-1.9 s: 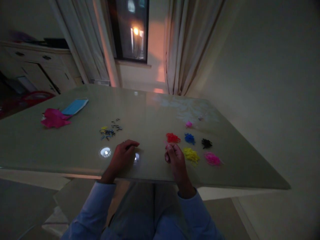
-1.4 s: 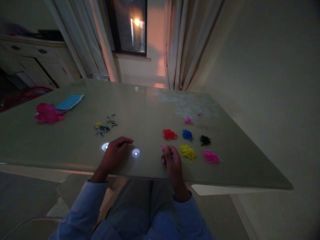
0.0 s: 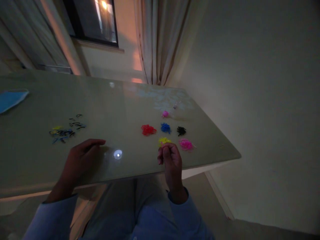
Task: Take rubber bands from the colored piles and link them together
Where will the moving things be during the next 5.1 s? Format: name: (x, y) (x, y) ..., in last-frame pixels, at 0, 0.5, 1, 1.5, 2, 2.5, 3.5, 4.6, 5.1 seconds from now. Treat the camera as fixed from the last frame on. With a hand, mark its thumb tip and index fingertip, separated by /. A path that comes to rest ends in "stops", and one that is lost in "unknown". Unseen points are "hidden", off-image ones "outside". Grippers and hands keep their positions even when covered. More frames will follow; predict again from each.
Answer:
pink rubber band: (162, 144) (191, 143) (191, 145) hidden hidden hidden hidden hidden hidden
blue rubber band: hidden hidden hidden hidden hidden hidden hidden (120, 130) (135, 127)
left hand: (99, 144)/(104, 143) (99, 144)/(102, 143) (98, 144)/(102, 144) (100, 145)/(102, 144) (100, 144)/(105, 143) (98, 146)/(107, 144) (48, 142)/(52, 143) (115, 131)/(119, 134) (133, 128)/(133, 132)
right hand: (165, 146)/(163, 150) (194, 144)/(193, 145) (193, 144)/(190, 145) (195, 145)/(193, 145) (157, 147)/(155, 147) (125, 147)/(124, 147) (124, 150)/(124, 150) (125, 151)/(123, 154) (130, 149)/(128, 151)

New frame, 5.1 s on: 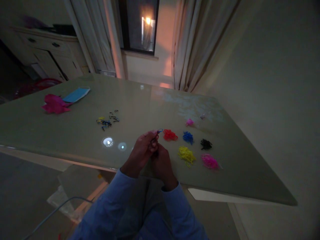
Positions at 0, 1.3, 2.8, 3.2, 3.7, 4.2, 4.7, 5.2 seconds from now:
blue rubber band: (161, 131) (182, 130) hidden hidden hidden hidden hidden hidden
left hand: (159, 132)/(158, 135) (181, 128)/(179, 132) (185, 127)/(185, 129) (156, 128)/(156, 130) (126, 137)/(130, 137) (124, 137)/(128, 137) (123, 137)/(128, 136) (122, 135)/(126, 135)
right hand: (151, 150)/(150, 151) (153, 146)/(151, 151) (145, 154)/(143, 156) (149, 152)/(143, 149) (146, 146)/(144, 143) (125, 119)/(122, 118) (122, 120)/(121, 122) (122, 118)/(122, 120)

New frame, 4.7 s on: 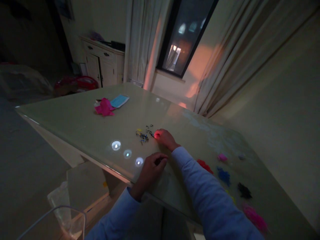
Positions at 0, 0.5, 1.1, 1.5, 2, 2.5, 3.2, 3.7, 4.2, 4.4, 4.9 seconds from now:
blue rubber band: hidden (158, 135) (191, 153) (224, 174) (251, 193) (258, 198) (263, 204) (258, 200) (243, 183) (233, 177) hidden
left hand: (166, 159)/(169, 159) (166, 158)/(167, 158) (166, 156)/(164, 155) (166, 157)/(162, 153) (168, 160)/(164, 157) stops
right hand: (156, 136)/(154, 138) (160, 135)/(160, 138) (194, 156)/(192, 159) (229, 178)/(221, 180) (257, 195)/(248, 200) (270, 201)/(257, 206) (273, 207)/(261, 212) (270, 205)/(259, 212) (248, 183)/(245, 187) (236, 177)/(234, 179) (232, 178)/(230, 176)

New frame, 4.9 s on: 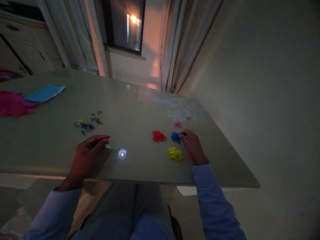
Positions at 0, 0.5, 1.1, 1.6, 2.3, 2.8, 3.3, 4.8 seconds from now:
blue rubber band: hidden hidden hidden hidden (85, 124) (138, 131) (160, 137) hidden
left hand: (109, 140)/(109, 138) (108, 140)/(109, 139) (102, 136)/(104, 135) (77, 131)/(83, 132) (82, 125)/(83, 130) (137, 132)/(136, 139) (160, 135)/(159, 141) (174, 132)/(174, 137)
right hand: (180, 136)/(179, 136) (148, 158)/(146, 157) (146, 157)/(144, 158) (145, 158)/(144, 159) (145, 158)/(144, 159) (146, 159)/(144, 159) (147, 158)/(144, 159) (148, 162)/(144, 158)

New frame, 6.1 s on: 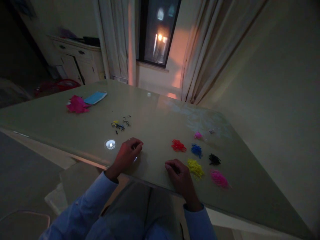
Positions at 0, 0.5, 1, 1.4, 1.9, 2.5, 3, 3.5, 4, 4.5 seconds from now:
black rubber band: hidden hidden hidden (128, 125) (129, 126) (151, 137) (162, 148) (168, 149) (171, 149) (170, 151)
left hand: (141, 144)/(143, 146) (133, 145)/(137, 146) (132, 145)/(137, 144) (132, 144)/(137, 143) (132, 143)/(136, 143) stops
right hand: (167, 165)/(165, 166) (162, 157)/(161, 159) (135, 130)/(133, 129) (131, 127)/(130, 127) (132, 127)/(130, 129) (150, 140)/(152, 141) (162, 151)/(163, 152) (169, 152)/(168, 155) stops

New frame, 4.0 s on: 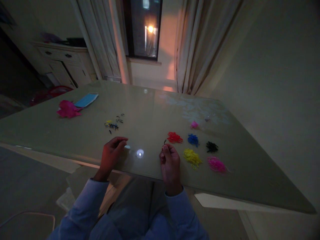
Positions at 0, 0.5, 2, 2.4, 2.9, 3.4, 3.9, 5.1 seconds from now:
black rubber band: (165, 141) (164, 144) (215, 144) hidden hidden hidden hidden hidden
left hand: (126, 141)/(127, 141) (126, 141)/(128, 141) (126, 143)/(126, 141) (126, 142)/(126, 141) (126, 143)/(126, 141) (126, 141)/(128, 141) (119, 138)/(122, 134) (108, 128)/(110, 128)
right hand: (164, 146)/(165, 146) (164, 146)/(165, 148) (216, 143)/(215, 144) (219, 144)/(216, 144) (214, 144)/(212, 143) (153, 156)/(151, 157) (156, 154)/(154, 156) (156, 154)/(154, 156)

